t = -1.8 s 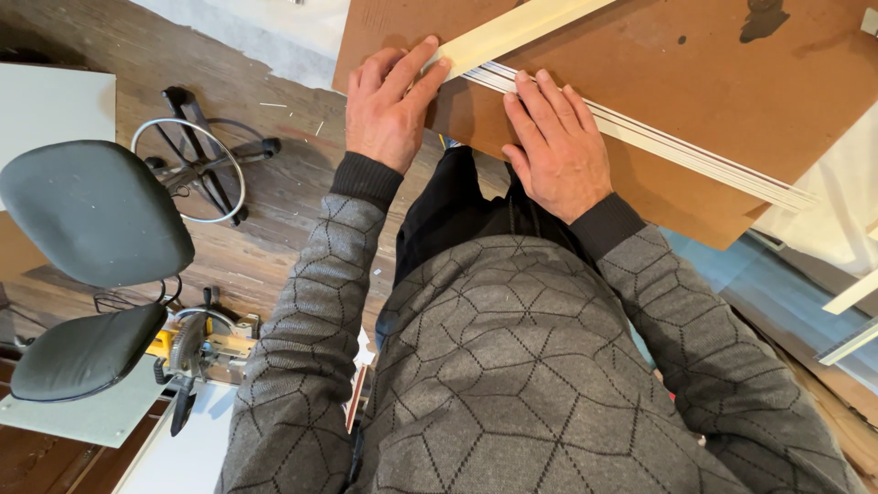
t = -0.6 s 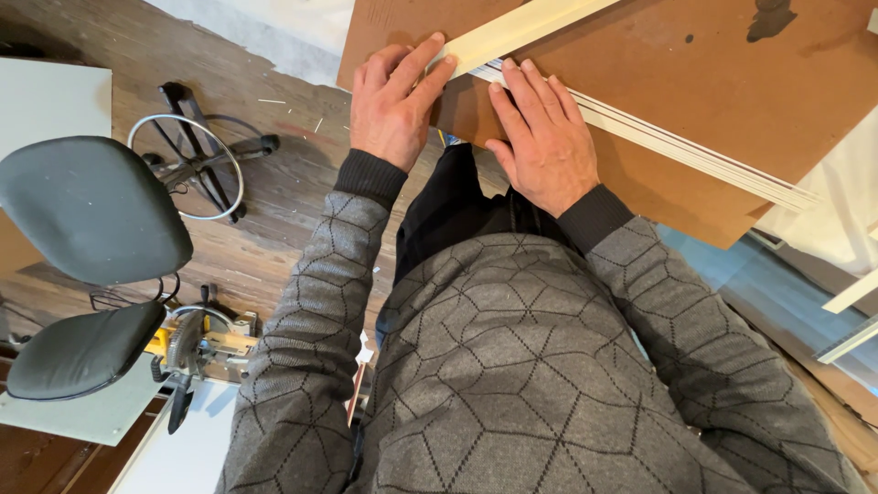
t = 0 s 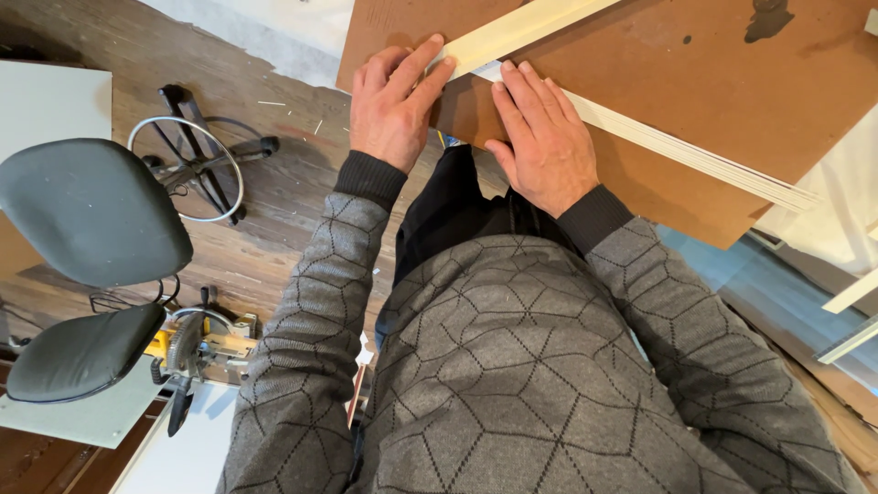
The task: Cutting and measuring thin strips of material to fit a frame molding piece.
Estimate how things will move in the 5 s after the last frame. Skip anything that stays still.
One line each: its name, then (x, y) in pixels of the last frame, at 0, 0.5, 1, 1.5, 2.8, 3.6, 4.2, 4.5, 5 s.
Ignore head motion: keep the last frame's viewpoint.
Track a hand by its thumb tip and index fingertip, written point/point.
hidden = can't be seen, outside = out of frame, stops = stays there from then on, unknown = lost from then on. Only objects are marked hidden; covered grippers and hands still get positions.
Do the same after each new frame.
mitered wooden molding piece: (535, 21) (533, 21) (497, 12) (431, 13) (637, 164) (620, 145) (604, 132) stops
bundle of thin white strips: (639, 134) (639, 134) (640, 134) (644, 134) (770, 194) stops
left hand: (428, 93)/(448, 59) (429, 94)/(447, 58) (425, 83)/(438, 51) (403, 76)/(407, 41) (483, 159)/(489, 131) (474, 162)/(493, 135) (504, 177)/(522, 148) (507, 176)/(524, 148) (497, 172)/(514, 142)
right hand: (491, 147)/(499, 84) (490, 145)/(498, 82) (488, 145)/(497, 82) (490, 144)/(499, 83) (642, 195)/(668, 168) (610, 164)/(637, 127) (596, 154)/(619, 118) stops

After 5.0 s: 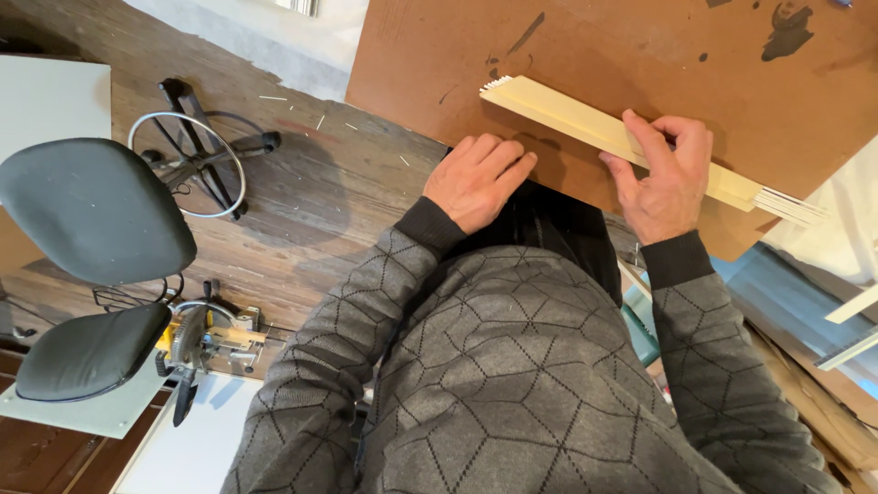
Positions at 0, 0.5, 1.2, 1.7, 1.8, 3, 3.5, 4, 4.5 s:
left hand: (513, 180)/(531, 151) (486, 134)/(484, 93) (479, 127)/(481, 88) (479, 128)/(481, 90) (479, 129)/(481, 89) (566, 156)/(584, 120) (563, 144)/(580, 117) stops
right hand: (606, 159)/(631, 124) (630, 164)/(655, 128) (620, 164)/(642, 129) (616, 163)/(638, 126) (615, 164)/(638, 126) (615, 164)/(638, 124) (619, 164)/(644, 127) (628, 165)/(655, 132) (632, 165)/(658, 130)

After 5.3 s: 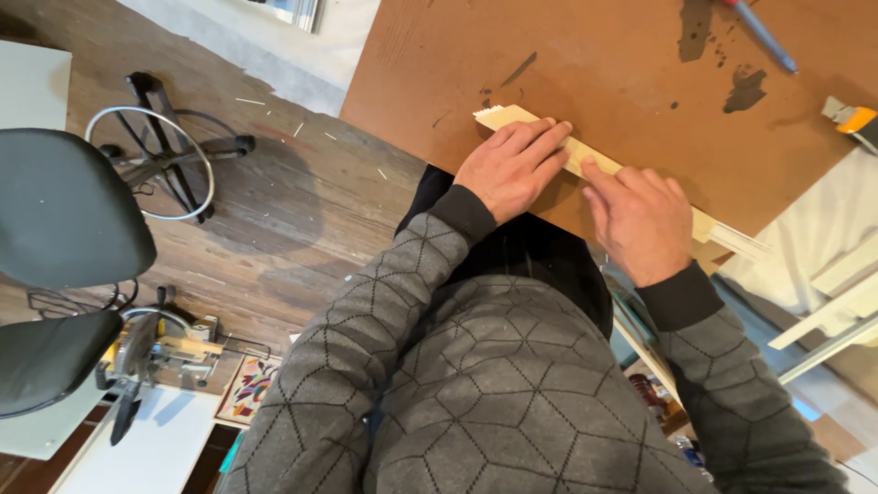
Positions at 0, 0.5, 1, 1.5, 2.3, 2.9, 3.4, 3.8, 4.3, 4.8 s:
mitered wooden molding piece: (593, 165) (576, 157) (586, 166) (590, 160) (595, 171) stops
black and orange utility knife: (861, 125) (861, 125) (861, 125) (861, 125) (853, 122) (626, 93) (574, 113) stops
left hand: (547, 176)/(560, 150) (518, 178)/(506, 160) (532, 172)/(536, 136) (530, 199)/(542, 129) (541, 180)/(547, 146) (552, 186)/(560, 155) (558, 187)/(567, 155) (558, 184)/(567, 153) (558, 179)/(575, 146) (556, 182)/(574, 150)
right hand: (587, 195)/(585, 167) (592, 195)/(578, 157) (628, 168)/(579, 160) (765, 129)/(762, 107) (821, 133)/(859, 105) (639, 105)/(625, 62) (593, 124)/(560, 97) (596, 115)/(551, 104) stops

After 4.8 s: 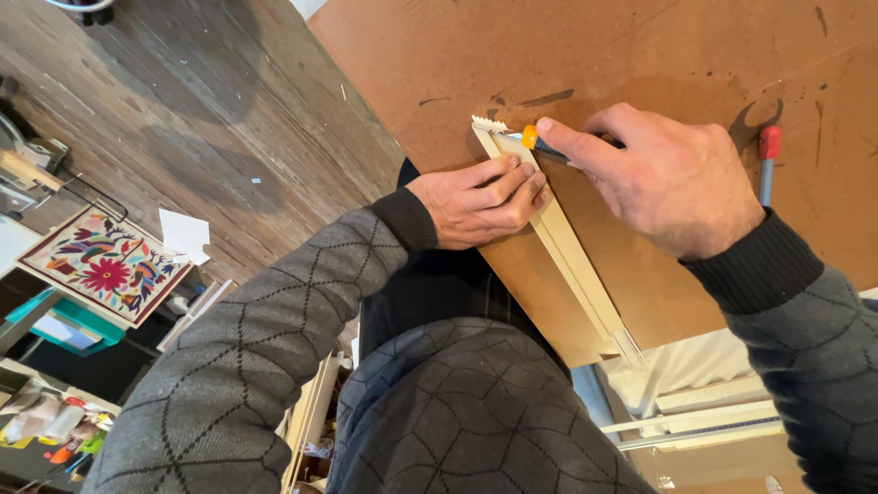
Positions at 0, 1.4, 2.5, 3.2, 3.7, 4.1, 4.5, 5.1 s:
black and orange utility knife: (565, 147) (596, 154) (568, 147) (607, 153) (563, 149) (577, 156) (615, 160) (561, 148)
right hand: (590, 164)/(550, 128) (639, 175)/(585, 137) (607, 168)/(545, 135) (637, 184)/(583, 145) (596, 168)/(541, 136) (614, 180)/(555, 143) (644, 188)/(592, 151) (593, 170)/(540, 137)

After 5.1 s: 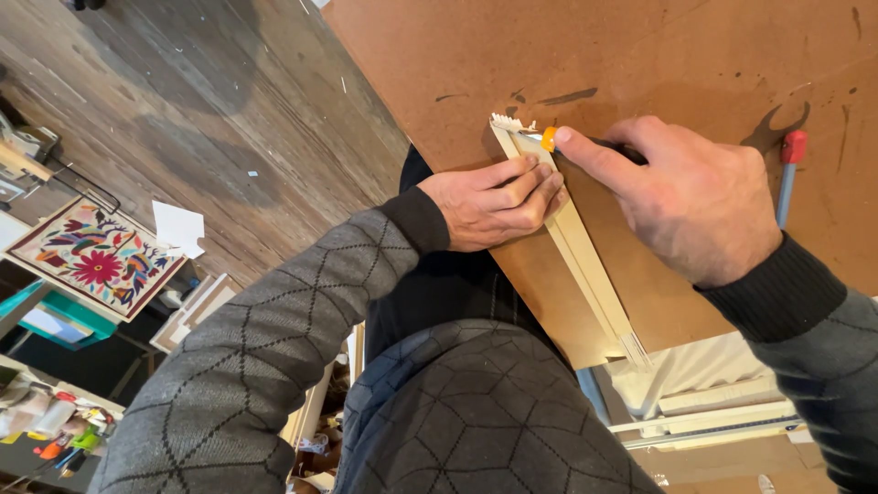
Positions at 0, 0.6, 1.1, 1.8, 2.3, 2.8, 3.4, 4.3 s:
black and orange utility knife: (587, 147) (596, 153) (616, 153) (585, 147) (623, 154) (626, 120) (587, 153) (693, 104)
right hand: (619, 170)/(566, 135) (635, 173)/(576, 139) (658, 178)/(596, 145) (620, 166)/(563, 135) (665, 184)/(601, 148) (634, 136)/(617, 95) (626, 178)/(569, 140) (688, 152)/(711, 93)

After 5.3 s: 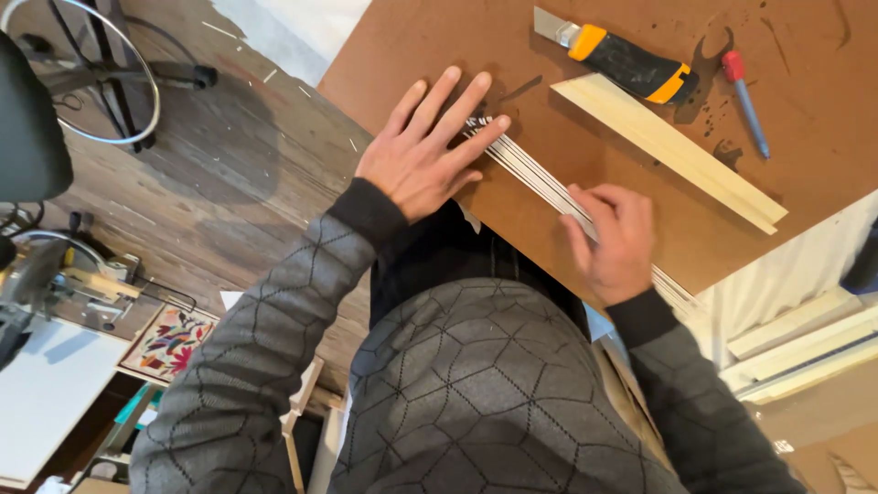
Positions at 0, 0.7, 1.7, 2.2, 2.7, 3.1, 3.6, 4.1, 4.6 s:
bundle of thin white strips: (582, 217) (580, 210) (577, 213) (578, 212) (579, 214) (581, 218) (583, 222) (658, 294) (587, 215)
left hand: (477, 172)/(504, 112) (448, 153)/(458, 79) (468, 150)/(484, 95) (475, 141)/(480, 110) (465, 121)/(468, 100) (477, 119)/(476, 104) (498, 138)/(504, 127) (513, 148)/(504, 137) (404, 56)/(409, 46)
right hand: (572, 213)/(580, 186) (548, 201)/(559, 185) (549, 200)/(559, 186) (549, 201)/(561, 185) (550, 201)/(561, 186) (551, 199)/(563, 183) (548, 167)/(561, 145) (522, 162)/(538, 163) (547, 145)/(543, 130)

